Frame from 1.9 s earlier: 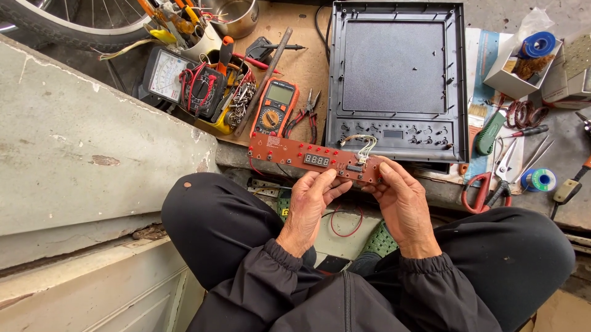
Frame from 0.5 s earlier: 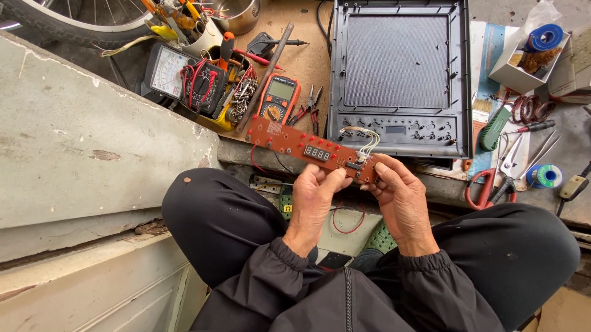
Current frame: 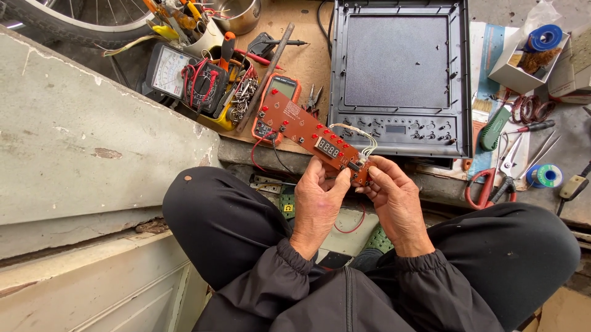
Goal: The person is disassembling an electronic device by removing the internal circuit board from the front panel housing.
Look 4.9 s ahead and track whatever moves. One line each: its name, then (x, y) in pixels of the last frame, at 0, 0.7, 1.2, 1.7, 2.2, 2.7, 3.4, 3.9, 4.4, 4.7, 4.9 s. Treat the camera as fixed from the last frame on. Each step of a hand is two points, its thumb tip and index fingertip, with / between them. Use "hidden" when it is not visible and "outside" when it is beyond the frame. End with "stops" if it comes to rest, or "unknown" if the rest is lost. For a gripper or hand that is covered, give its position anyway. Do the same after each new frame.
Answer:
red and green circuit board with digit display: (316, 137) (313, 149) (313, 149) (313, 147) (315, 146) (317, 145) (319, 140) (342, 116) (354, 129) (347, 139) (346, 141)
left hand: (351, 170)/(343, 154) (339, 167)/(332, 152) (337, 166)/(320, 146) (335, 165)/(317, 146) (338, 164)/(323, 145) (335, 162)/(331, 152) (336, 161)/(338, 151) (353, 162)/(355, 151) (351, 167)/(346, 155) (348, 169)/(338, 153) (348, 170)/(338, 154)
right hand: (375, 172)/(372, 158) (378, 172)/(378, 159) (376, 172)/(376, 159) (374, 172)/(374, 160) (378, 172)/(377, 159) (380, 170)/(376, 159) (360, 174)/(371, 159) (365, 172)/(366, 156) (372, 162)/(364, 153) (366, 163)/(357, 156) (366, 163)/(358, 157)

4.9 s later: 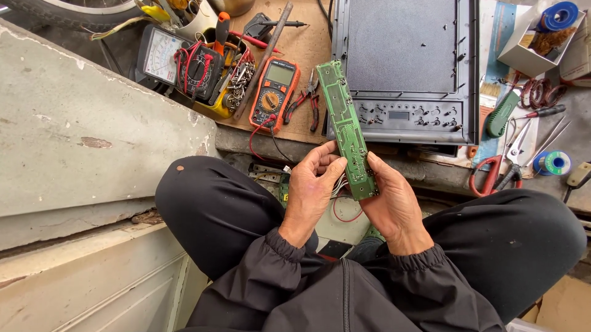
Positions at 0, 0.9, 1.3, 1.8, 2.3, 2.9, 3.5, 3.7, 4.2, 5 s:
red and green circuit board with digit display: (347, 131) (346, 129) (342, 132) (330, 140) (329, 139) (326, 141) (322, 140) (322, 140) (321, 141) (325, 130)
left hand: (349, 161)/(339, 144) (350, 164)/(345, 149) (350, 165)/(341, 147) (343, 164)/(335, 152) (345, 161)/(335, 151) (347, 162)/(335, 154) (344, 164)/(333, 156) (343, 163)/(333, 156) (352, 162)/(347, 157) (354, 152)/(350, 149)

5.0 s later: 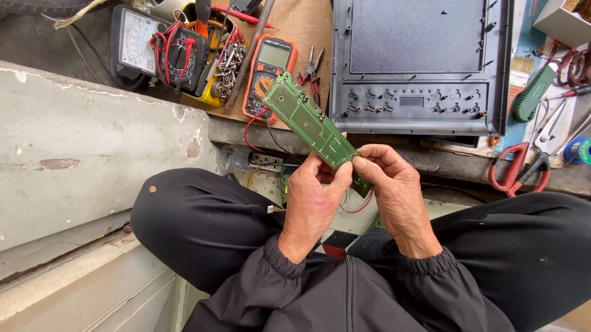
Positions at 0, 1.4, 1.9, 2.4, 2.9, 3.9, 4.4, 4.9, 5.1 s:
red and green circuit board with digit display: (320, 135) (319, 144) (317, 148) (321, 141) (323, 125) (323, 124) (323, 132) stops
left hand: (354, 163)/(349, 157) (356, 167)/(346, 151) (348, 166)/(339, 145) (343, 165)/(329, 139) (344, 165)/(347, 143) (340, 167)/(347, 156) (341, 174)/(339, 148) (344, 176)/(348, 154) (352, 174)/(346, 149)
right hand: (358, 160)/(360, 152) (372, 161)/(367, 156) (373, 167)/(367, 159) (362, 184)/(362, 163) (362, 186)/(353, 175) (353, 190)/(348, 177) (385, 184)/(369, 160) (386, 173)/(373, 154) (383, 171)/(373, 153)

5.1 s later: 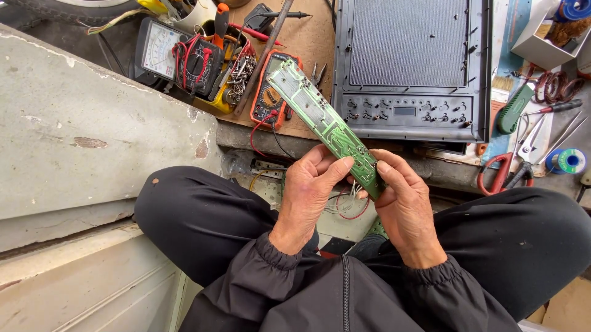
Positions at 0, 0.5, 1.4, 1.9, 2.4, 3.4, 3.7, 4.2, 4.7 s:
red and green circuit board with digit display: (328, 128) (327, 130) (326, 137) (327, 132) (333, 126) (332, 139) (332, 141) (330, 141) (331, 130)
left hand: (353, 164)/(349, 143) (352, 166)/(347, 141) (349, 165)/(343, 144) (351, 164)/(345, 141) (355, 168)/(350, 142) (343, 172)/(351, 158) (342, 171)/(350, 156) (337, 167)/(346, 155) (319, 140)/(324, 109)
right hand: (382, 165)/(373, 149) (382, 166)/(374, 152) (381, 167)/(373, 155) (380, 165)/(372, 154) (381, 164)/(371, 155) (379, 173)/(367, 163) (378, 173)/(366, 163) (370, 177)/(362, 163) (361, 187)/(353, 171)

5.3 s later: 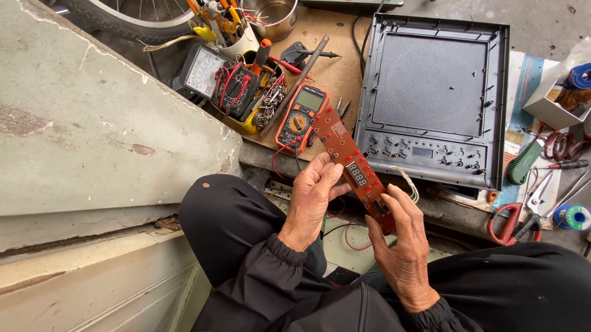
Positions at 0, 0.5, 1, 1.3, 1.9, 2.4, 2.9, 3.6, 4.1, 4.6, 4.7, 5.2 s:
red and green circuit board with digit display: (356, 169) (351, 176) (348, 180) stops
left hand: (338, 169)/(345, 154) (335, 166)/(342, 166) (332, 169)/(337, 169) (332, 167)/(334, 165) (316, 158)/(323, 158) (315, 158)/(324, 163) (319, 160)/(329, 160) (318, 163)/(319, 152) (319, 163)/(320, 156) (319, 163)/(320, 156) (319, 163)/(320, 157) (306, 154)/(307, 141)
right hand: (368, 222)/(385, 194) (364, 225)/(376, 190) (361, 228)/(372, 193) stops

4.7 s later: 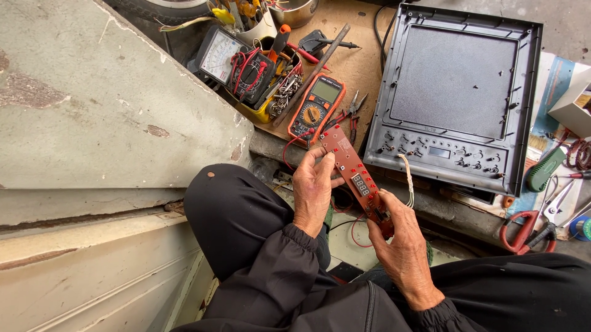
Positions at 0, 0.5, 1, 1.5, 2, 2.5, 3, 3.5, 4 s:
left hand: (332, 159)/(333, 153) (319, 149)/(322, 135) (316, 145)/(321, 140) (317, 145)/(321, 140) (323, 146)/(324, 133) (333, 154)/(329, 133) (345, 172)/(339, 148) stops
right hand: (372, 228)/(380, 192) (373, 229)/(380, 193) (372, 229)/(379, 193) (372, 229)/(379, 193) (369, 227)/(378, 193) (368, 231)/(371, 201) (372, 227)/(379, 198) (373, 228)/(378, 198) (374, 227)/(382, 193)

